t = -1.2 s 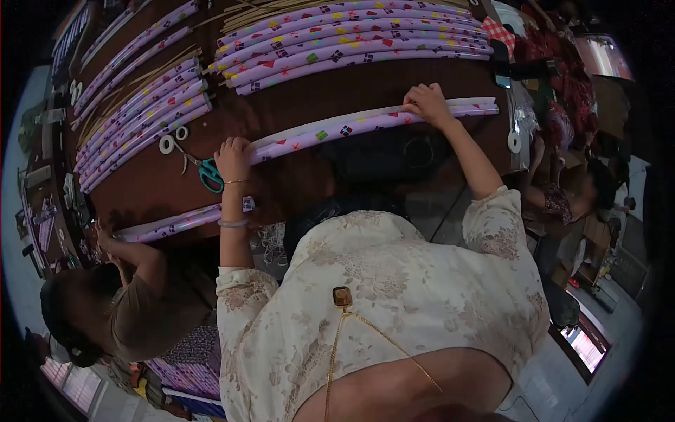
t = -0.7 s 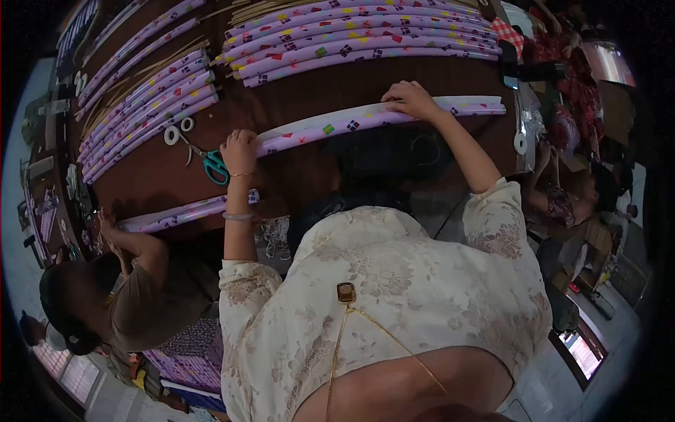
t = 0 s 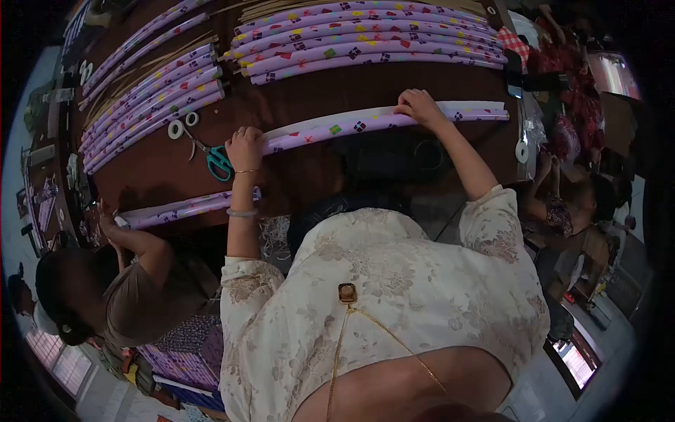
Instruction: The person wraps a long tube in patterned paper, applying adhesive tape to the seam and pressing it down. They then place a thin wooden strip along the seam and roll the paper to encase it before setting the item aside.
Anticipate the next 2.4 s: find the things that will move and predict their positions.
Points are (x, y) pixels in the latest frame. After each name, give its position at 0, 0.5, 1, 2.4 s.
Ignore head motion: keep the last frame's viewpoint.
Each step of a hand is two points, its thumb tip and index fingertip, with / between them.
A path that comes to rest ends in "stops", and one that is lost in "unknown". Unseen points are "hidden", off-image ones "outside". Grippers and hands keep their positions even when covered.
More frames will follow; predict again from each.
right hand: (395, 110)/(402, 105) (389, 110)/(391, 106) (393, 108)/(401, 103) (272, 126)/(271, 121)

